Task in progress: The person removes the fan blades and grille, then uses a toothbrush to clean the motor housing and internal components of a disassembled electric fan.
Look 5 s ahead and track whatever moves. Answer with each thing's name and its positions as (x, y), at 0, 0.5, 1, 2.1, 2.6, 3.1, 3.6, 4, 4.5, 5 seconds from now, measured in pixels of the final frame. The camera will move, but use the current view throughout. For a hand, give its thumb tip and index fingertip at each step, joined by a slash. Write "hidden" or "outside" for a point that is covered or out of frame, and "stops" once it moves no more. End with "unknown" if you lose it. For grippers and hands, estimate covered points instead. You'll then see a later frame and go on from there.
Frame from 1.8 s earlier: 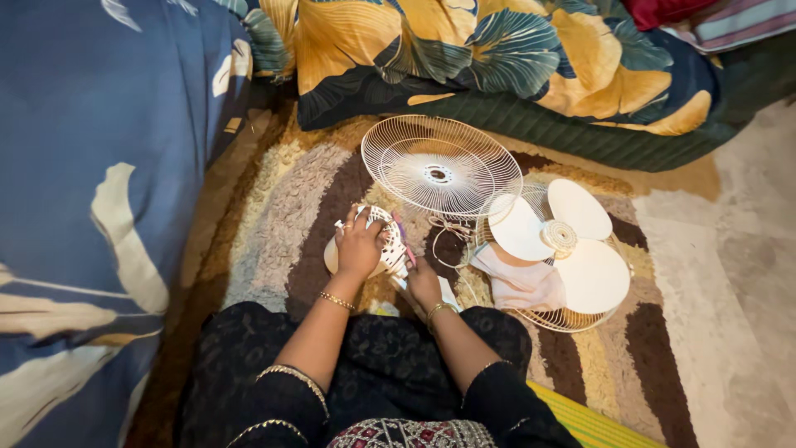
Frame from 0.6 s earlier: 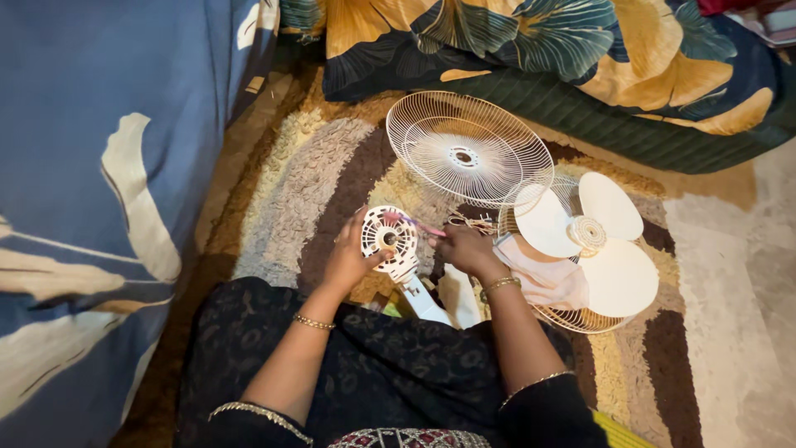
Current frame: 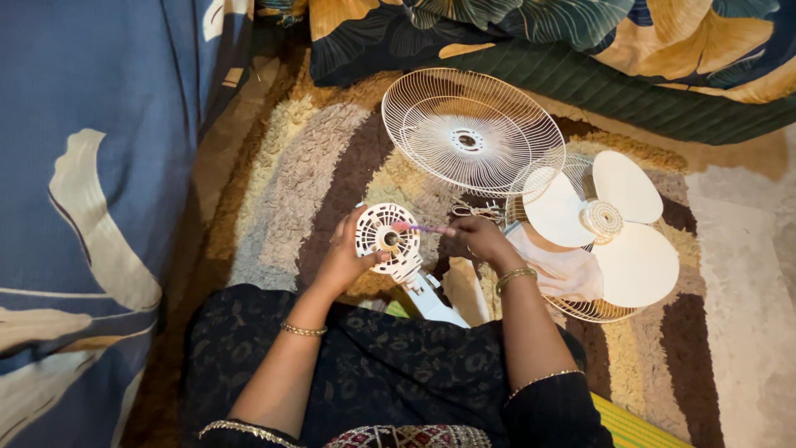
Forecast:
pink and purple toothbrush: (434, 229) (424, 228) (419, 228) (423, 219) (425, 215) (428, 222) (424, 225) (422, 225) (408, 216) (406, 224)
right hand: (446, 228)/(445, 237) (434, 232)/(435, 232) (437, 231)/(441, 232) (438, 223)/(441, 222) (446, 221)/(448, 217) (445, 227)/(446, 225) (441, 229)/(445, 231) (436, 228)/(444, 230) (428, 222)/(431, 218) (425, 221)/(430, 218)

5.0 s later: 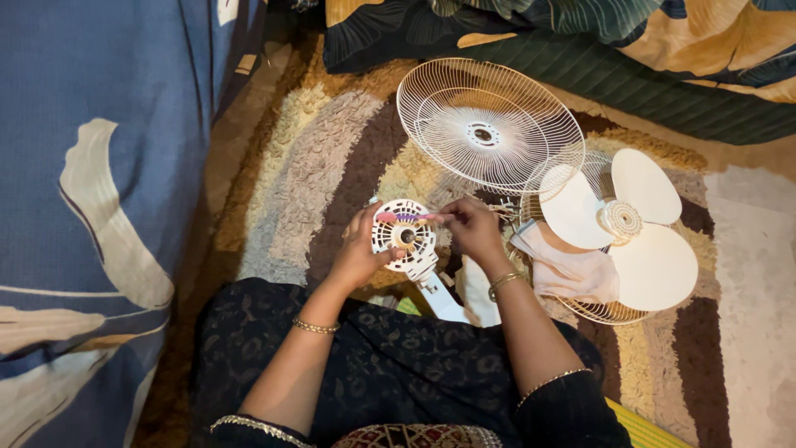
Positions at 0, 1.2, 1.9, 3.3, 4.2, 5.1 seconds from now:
pink and purple toothbrush: (420, 218) (438, 203) (339, 202) (335, 265) (336, 278) (334, 265)
left hand: (403, 255)/(378, 202) (403, 250)/(368, 196) (349, 212)/(349, 199) (369, 252)/(383, 237) (376, 258)/(385, 251) (371, 254)/(385, 247)
right hand: (440, 215)/(445, 213) (454, 206)/(455, 207) (435, 212)/(434, 212) (411, 221)/(411, 204) stops

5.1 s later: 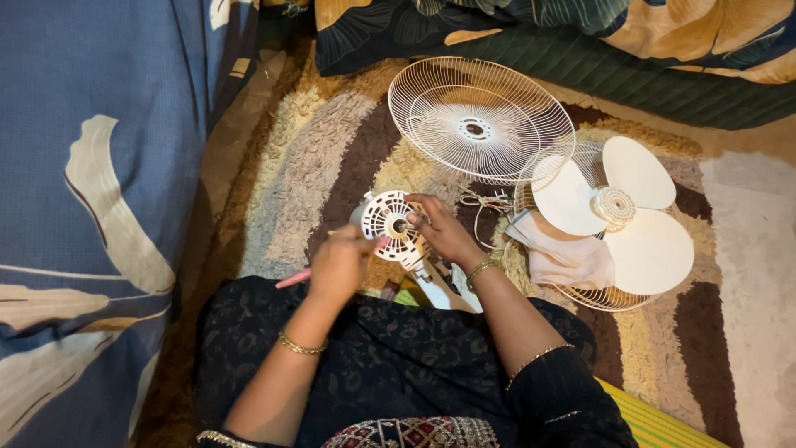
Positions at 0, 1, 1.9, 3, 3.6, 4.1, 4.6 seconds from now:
pink and purple toothbrush: (333, 263) (355, 263) (339, 263) (360, 266) (349, 264) (335, 273) (402, 259)
left hand: (369, 250)/(383, 243) (395, 254)/(401, 248) (379, 248)/(386, 241) (399, 255)/(404, 251) (384, 253)/(395, 246) (379, 259)/(378, 250) (390, 240)/(395, 233)
right hand: (408, 216)/(407, 199) (408, 217)/(408, 199) (408, 217)/(407, 200) (409, 216)/(409, 199) (410, 211)/(409, 198) (453, 199)/(450, 202) (409, 284)/(408, 283)

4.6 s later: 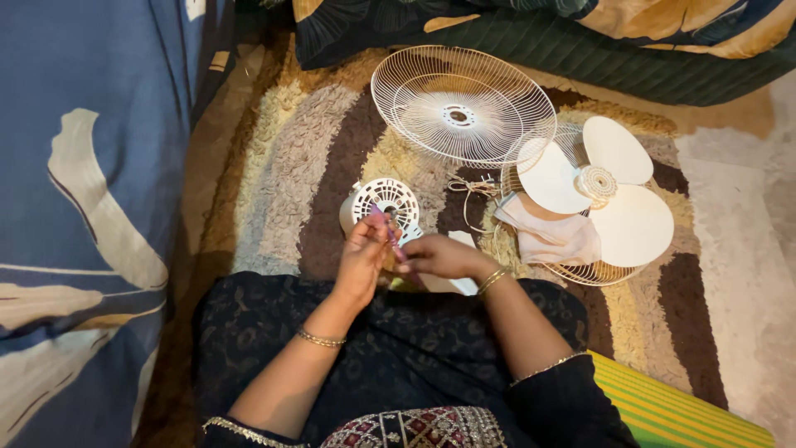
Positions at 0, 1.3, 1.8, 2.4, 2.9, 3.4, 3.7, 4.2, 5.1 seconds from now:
pink and purple toothbrush: (394, 246) (437, 231) (443, 202) (434, 233) (440, 220) (432, 223) (436, 215) (441, 210) (431, 215)
left hand: (381, 229)/(385, 221) (390, 243)/(374, 199) (386, 236)/(355, 193) (378, 229)/(342, 212) stops
right hand: (402, 271)/(402, 270) (451, 237)/(448, 233) (452, 211)/(451, 201) (446, 236)/(443, 230) (448, 225)/(443, 216) (440, 226)/(436, 219) (447, 222)/(444, 214) (448, 219)/(446, 212) (439, 222)/(435, 217)

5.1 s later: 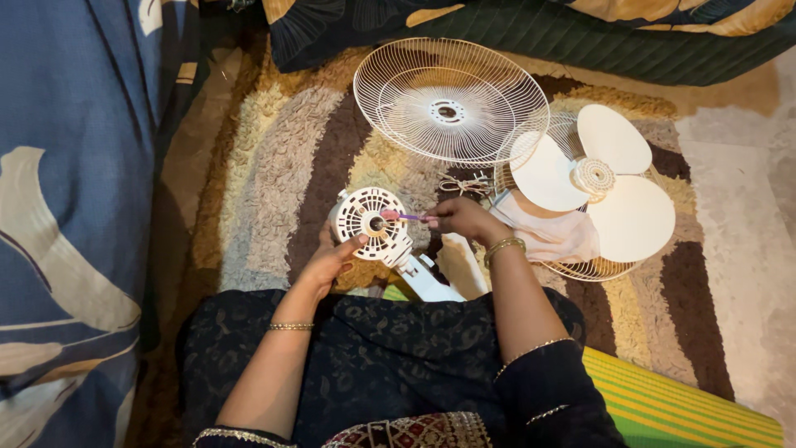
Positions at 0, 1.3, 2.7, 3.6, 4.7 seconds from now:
pink and purple toothbrush: (422, 218) (413, 210) (400, 205) (404, 197) (397, 199)
right hand: (431, 225)/(427, 220) (419, 216)/(419, 211) (408, 212)/(414, 207) (413, 205)/(418, 200) (409, 205)/(410, 199)

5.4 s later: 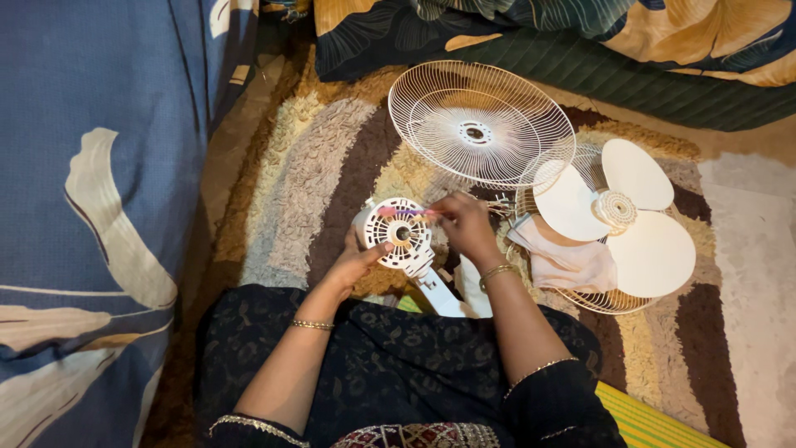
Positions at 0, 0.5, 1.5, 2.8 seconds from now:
pink and purple toothbrush: (419, 213) (410, 216) (424, 213) (446, 221)
left hand: (390, 245)/(358, 222) (391, 243)/(358, 222) (392, 252)/(355, 219) (389, 266)/(358, 223)
right hand: (430, 218)/(430, 211) (429, 220)/(426, 215) (434, 217)/(435, 211) (452, 229)/(455, 224)

